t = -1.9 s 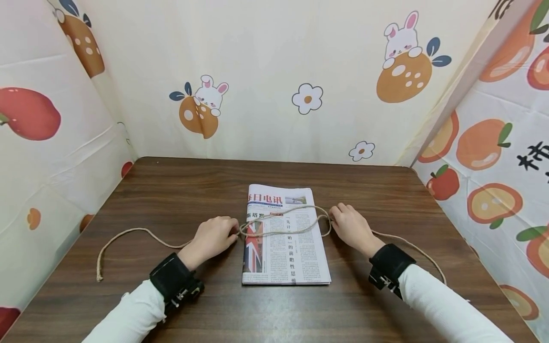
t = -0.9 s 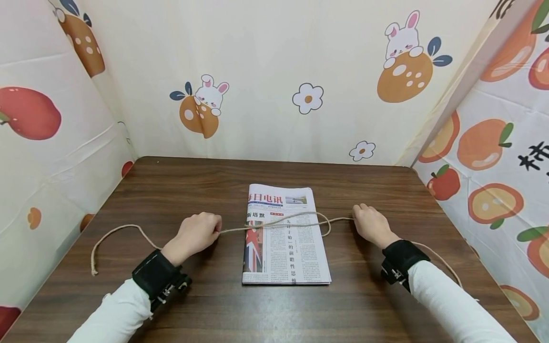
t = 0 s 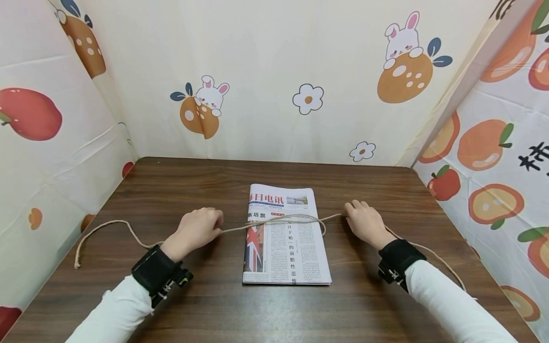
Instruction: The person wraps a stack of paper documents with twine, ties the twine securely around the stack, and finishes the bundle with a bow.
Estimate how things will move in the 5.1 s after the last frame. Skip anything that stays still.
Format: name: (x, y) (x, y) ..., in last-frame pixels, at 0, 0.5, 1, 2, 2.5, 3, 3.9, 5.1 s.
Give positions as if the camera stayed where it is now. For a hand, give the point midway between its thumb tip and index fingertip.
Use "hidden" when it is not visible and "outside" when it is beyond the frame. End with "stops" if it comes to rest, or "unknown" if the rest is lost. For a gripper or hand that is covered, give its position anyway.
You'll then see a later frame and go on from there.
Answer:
stack of folded newspapers: (285, 234) (285, 234) (285, 234) (285, 234) (285, 234) (285, 234) (279, 223) (276, 222)
left hand: (217, 230) (242, 229) (237, 230) (229, 239) (246, 254) (252, 267) (237, 236) (235, 226)
right hand: (350, 216) (330, 219) (332, 218) (330, 203) (322, 194) (312, 200) (325, 208) (323, 222)

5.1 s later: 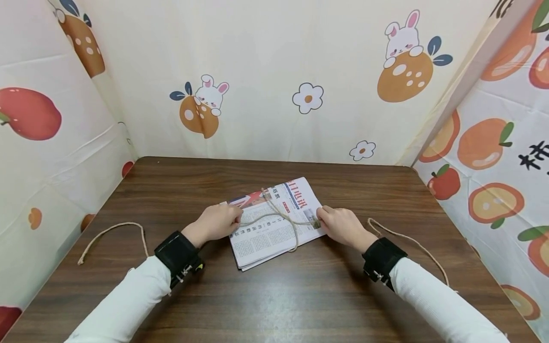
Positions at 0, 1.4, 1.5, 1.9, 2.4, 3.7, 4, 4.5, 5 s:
stack of folded newspapers: (276, 222) (285, 221) (286, 222) (291, 226) stops
length of beige twine: (282, 215) (289, 221) (290, 222) (295, 227) (298, 229) (294, 225) stops
left hand: (235, 226) (239, 228) (240, 228) (244, 231) (246, 234) (238, 222) (238, 221) (242, 217) (243, 215)
right hand: (323, 221) (330, 221) (331, 223) (337, 227) (339, 228) (347, 223) (347, 223) (345, 221) (342, 220)

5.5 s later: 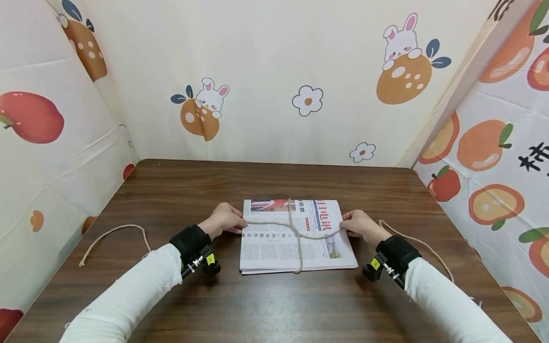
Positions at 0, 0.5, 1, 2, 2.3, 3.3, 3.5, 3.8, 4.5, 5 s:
stack of folded newspapers: (296, 234) (294, 225) (294, 195) (289, 222) (288, 228) (289, 233) stops
length of beige twine: (295, 231) (295, 224) (294, 199) (289, 221) (287, 227) (288, 231) stops
left hand: (244, 223) (243, 210) (240, 183) (234, 223) (234, 231) (227, 239) (226, 241) (226, 238) (189, 222) (180, 222)
right hand: (341, 226) (346, 215) (352, 192) (346, 235) (347, 245) (348, 235) (350, 235) (352, 235) (360, 241) (365, 245)

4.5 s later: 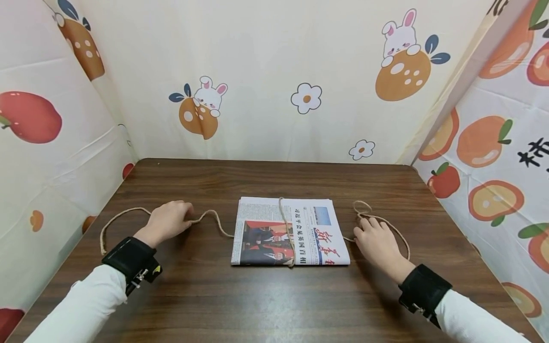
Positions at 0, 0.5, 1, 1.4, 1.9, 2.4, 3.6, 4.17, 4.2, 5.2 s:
left hand: (189, 221) (179, 222) (192, 199) (214, 182) (246, 177) (270, 191) (271, 203) (252, 218) (251, 218) (243, 236)
right hand: (360, 239) (365, 242) (359, 240) (346, 225) (316, 216) (291, 206) (320, 194) (347, 182) (348, 182) (351, 218)

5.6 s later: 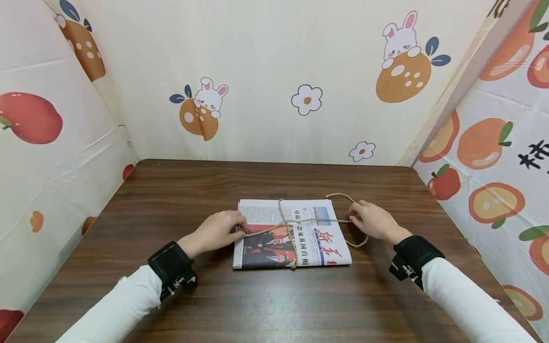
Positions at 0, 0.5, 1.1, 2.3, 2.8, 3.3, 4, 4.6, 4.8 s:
left hand: (244, 235) (239, 229) (239, 232) (243, 232) (254, 220) (282, 198) (280, 196) (265, 197) (262, 199)
right hand: (352, 217) (371, 210) (391, 227) (364, 172) (331, 168) (310, 180) (306, 199) (312, 204) (311, 209)

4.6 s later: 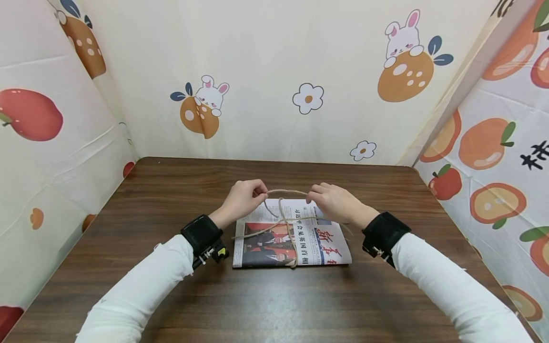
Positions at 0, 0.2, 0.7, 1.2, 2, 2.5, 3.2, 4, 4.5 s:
left hand: (266, 196) (262, 198) (261, 207) (263, 212) (266, 218) (273, 225) (270, 222) (287, 232) (286, 225)
right hand: (313, 204) (311, 208) (303, 216) (293, 241) (291, 243) (289, 242) (295, 239) (290, 220) (308, 201)

